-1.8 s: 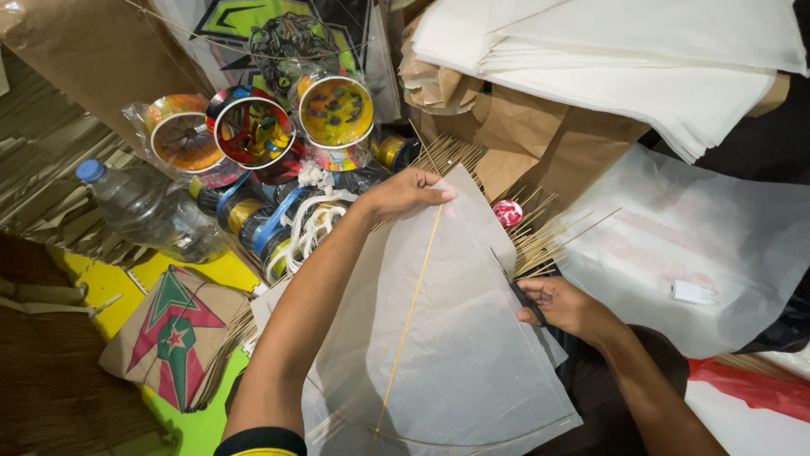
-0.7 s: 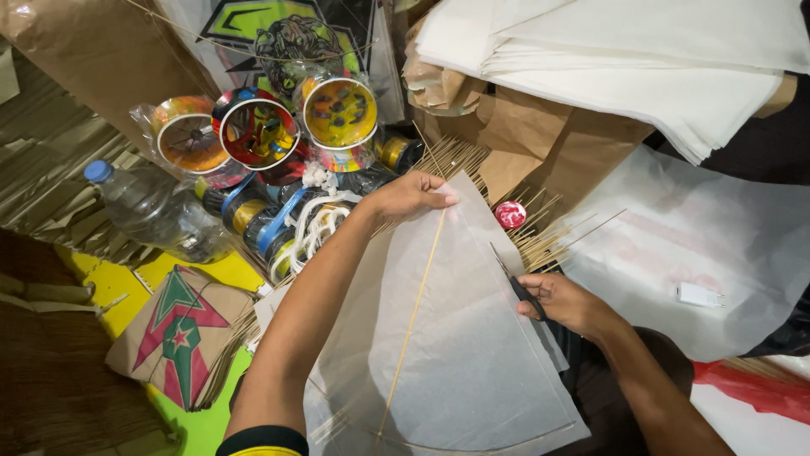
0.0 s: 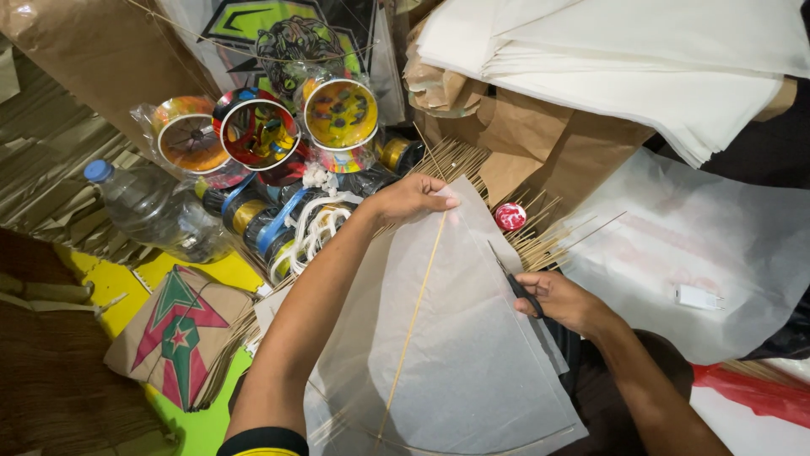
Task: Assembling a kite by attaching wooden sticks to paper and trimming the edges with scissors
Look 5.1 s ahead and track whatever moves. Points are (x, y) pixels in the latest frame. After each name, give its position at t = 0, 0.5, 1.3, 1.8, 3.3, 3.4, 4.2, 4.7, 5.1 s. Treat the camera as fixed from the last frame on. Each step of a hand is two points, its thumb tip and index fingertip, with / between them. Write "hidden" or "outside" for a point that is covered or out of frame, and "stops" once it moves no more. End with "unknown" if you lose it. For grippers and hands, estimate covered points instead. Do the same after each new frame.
black-handled scissors: (518, 286) (515, 285) (511, 278) (510, 276) (506, 269) stops
right hand: (510, 306)/(497, 289) (510, 305)/(498, 288) (506, 298)/(494, 280) (505, 298)/(496, 283) (502, 291)/(493, 276) (502, 290)/(494, 277) (497, 284)/(491, 274) (496, 282)/(492, 276) (503, 285)/(489, 281)

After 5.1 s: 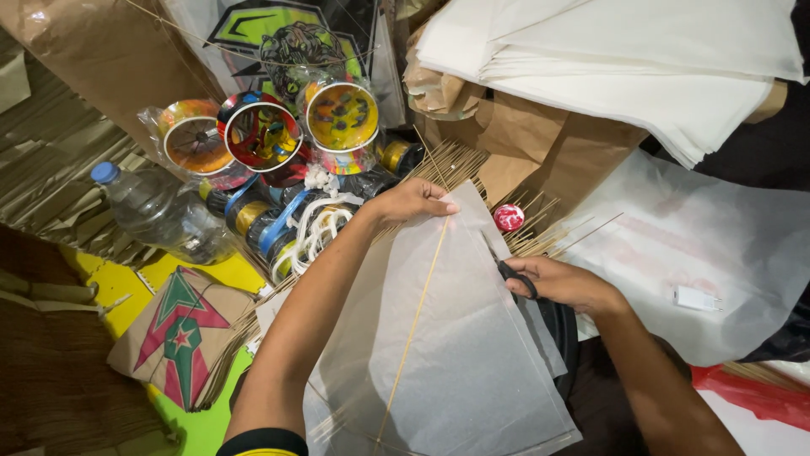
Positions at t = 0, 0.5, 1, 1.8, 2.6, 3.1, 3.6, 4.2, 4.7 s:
black-handled scissors: (505, 269) (510, 272) (500, 260) (499, 258) (498, 258) (499, 256) stops
right hand: (504, 287)/(490, 283) (512, 289)/(510, 298) (497, 279)/(491, 280) (494, 278)/(482, 263) (496, 276)/(483, 258) stops

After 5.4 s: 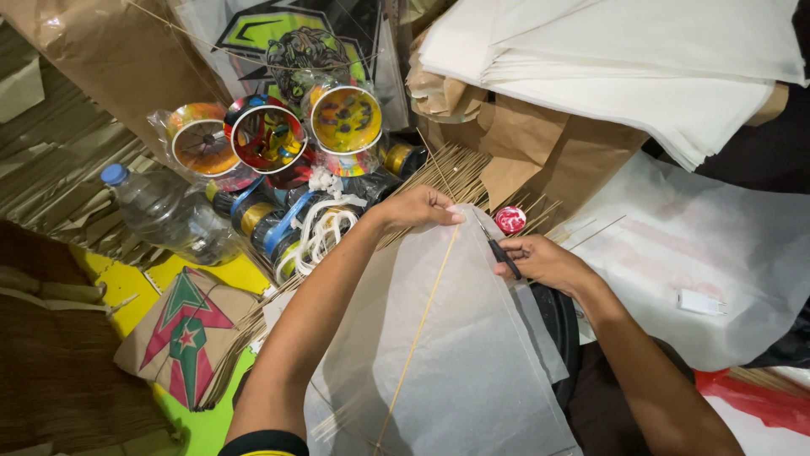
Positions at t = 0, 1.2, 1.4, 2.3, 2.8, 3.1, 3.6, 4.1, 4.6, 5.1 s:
translucent white paper kite with bamboo frame: (440, 348) (440, 352) (440, 352) (439, 352) (438, 352) (437, 353) (435, 352) (431, 350) (409, 337) (407, 332)
black-handled scissors: (499, 251) (498, 247) (498, 245) (496, 241) (495, 238) (496, 237) (493, 232) (497, 224) (521, 251) (521, 252)
narrow strip of white paper: hidden hidden hidden (529, 310) (529, 311) (528, 311) (526, 308) (497, 282) stops
left hand: (456, 220)/(453, 221) (457, 221)/(455, 221) (457, 222)/(455, 221) (459, 225)/(453, 226) (458, 226)/(454, 227) (457, 228)/(454, 228) (459, 228)/(454, 229) (453, 222)/(450, 222) (423, 204)/(422, 194) (438, 233)/(437, 234)
right hand: (491, 274)/(487, 262) (491, 268)/(490, 258) (492, 268)/(487, 254) (494, 263)/(488, 254) (494, 255)/(483, 248) (493, 256)/(486, 251) (492, 246)/(491, 251) (493, 239)/(487, 240) (516, 284)/(520, 243) (525, 277)/(532, 242)

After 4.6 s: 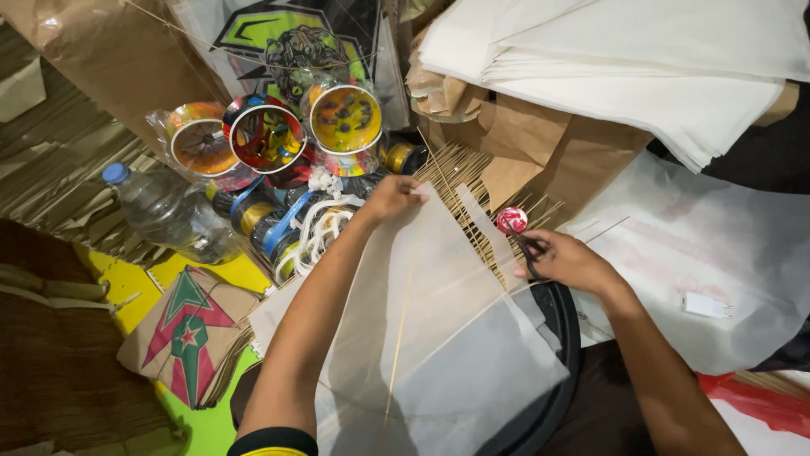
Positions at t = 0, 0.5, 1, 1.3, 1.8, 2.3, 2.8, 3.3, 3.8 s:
translucent white paper kite with bamboo frame: (411, 334) (409, 330) (403, 338) (403, 338) (403, 338) (396, 337) (400, 346) (400, 346) (392, 353)
black-handled scissors: (524, 248) (525, 248) (491, 256) (487, 254) (515, 259) stops
left hand: (425, 201)/(424, 191) (440, 230)/(439, 231) (502, 290)/(502, 254) (492, 282)/(496, 265) (463, 278)/(459, 281) (478, 307)/(477, 275) (434, 283)/(437, 279) (357, 309)/(355, 299) (356, 370)/(352, 357)
right hand: (519, 281)/(523, 240) (528, 274)/(535, 239) (489, 281)/(497, 278) (489, 279)/(492, 263) (525, 276)/(526, 268) (520, 279)/(521, 276) (521, 285)/(520, 280) (524, 288)/(523, 279) (481, 345)/(479, 330)

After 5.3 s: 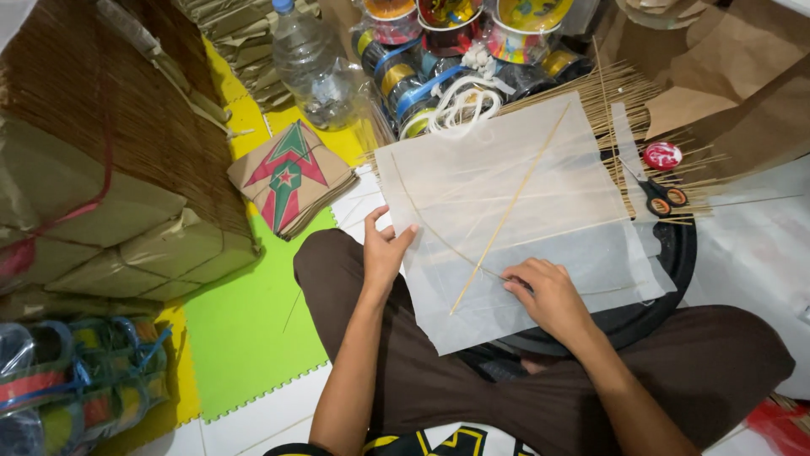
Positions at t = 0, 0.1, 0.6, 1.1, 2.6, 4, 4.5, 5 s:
translucent white paper kite with bamboo frame: (505, 224) (503, 228) (507, 232) (496, 235) (505, 158) (479, 195) stops
left hand: (415, 230)/(384, 210) (418, 231)/(386, 208) (420, 224)/(380, 198) (403, 218)/(401, 212) (389, 197)/(377, 187) (357, 191)/(341, 176) (364, 189)/(335, 166) (491, 268)/(496, 253)
right hand: (507, 288)/(502, 281) (506, 287)/(501, 282) (530, 300)/(530, 283) (591, 342)/(599, 312) (591, 233)/(603, 217) (581, 189)/(610, 156) (561, 192)/(582, 165) (577, 182)/(596, 151)

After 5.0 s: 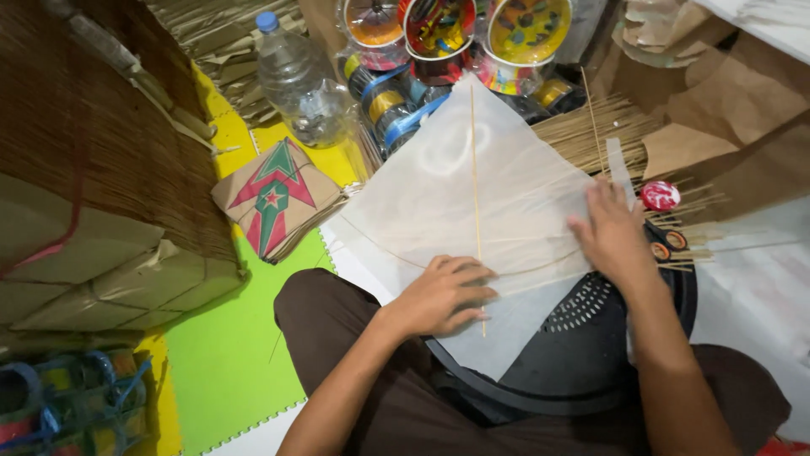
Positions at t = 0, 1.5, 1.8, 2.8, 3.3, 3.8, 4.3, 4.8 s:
black-handled scissors: (661, 239) (678, 240) (701, 238) (588, 337) (585, 338) (583, 338) (601, 329) (617, 328)
left hand: (487, 314)/(492, 296) (466, 308)/(497, 301) (462, 309)/(499, 302) (491, 292)/(502, 291) (507, 277)/(516, 264) (508, 265)/(512, 258) (518, 254)/(522, 246) (531, 257)/(538, 243)
right hand: (574, 219)/(593, 186) (688, 252)/(690, 233) (697, 261)/(710, 241) (576, 347)/(560, 333) (571, 350)/(556, 336) (568, 352)/(555, 334) (581, 341)/(571, 322) (593, 339)/(585, 319)

